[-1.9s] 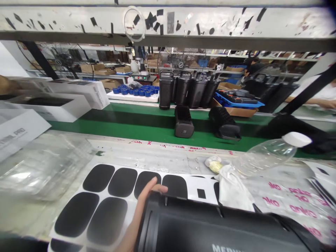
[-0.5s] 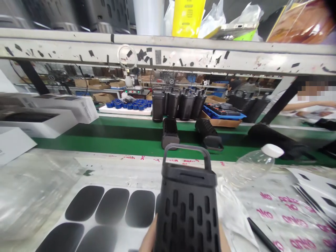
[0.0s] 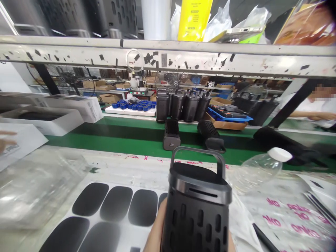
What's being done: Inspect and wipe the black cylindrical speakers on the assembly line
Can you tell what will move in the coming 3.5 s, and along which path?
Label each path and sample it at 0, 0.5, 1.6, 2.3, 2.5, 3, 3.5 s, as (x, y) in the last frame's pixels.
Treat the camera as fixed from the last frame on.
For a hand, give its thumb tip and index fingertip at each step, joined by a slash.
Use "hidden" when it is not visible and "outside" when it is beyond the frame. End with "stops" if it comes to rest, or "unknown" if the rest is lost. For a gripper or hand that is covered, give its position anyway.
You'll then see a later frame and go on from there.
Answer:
black cylindrical speaker with handle: (197, 217) (195, 218) (194, 210) stops
right hand: (198, 211)/(199, 188) (201, 200)/(203, 180) (215, 197)/(203, 176) (213, 198)/(202, 177) (213, 196)/(202, 177) (212, 197)/(202, 177) (214, 194)/(201, 177)

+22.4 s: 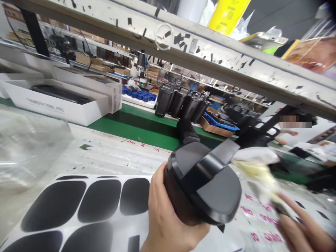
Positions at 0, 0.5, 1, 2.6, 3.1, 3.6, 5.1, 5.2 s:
black cylindrical speaker with handle: (200, 188) (196, 175) (192, 163) (195, 153) (192, 155) (196, 151) (198, 149) (198, 149)

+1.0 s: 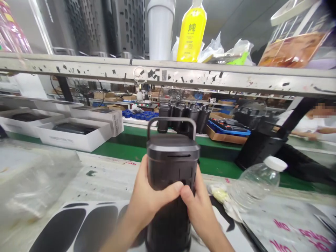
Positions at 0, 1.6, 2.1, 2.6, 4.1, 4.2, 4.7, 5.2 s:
black cylindrical speaker with handle: (171, 189) (175, 177) (173, 179) (176, 174) (176, 172) (176, 172) (177, 175) (170, 182)
left hand: (184, 186)/(164, 160) (170, 189)/(172, 157) (169, 190)/(169, 159) (170, 174)/(175, 161) (172, 171)/(177, 161) (172, 170)/(177, 161) (164, 168)/(172, 159) (171, 187)/(170, 156)

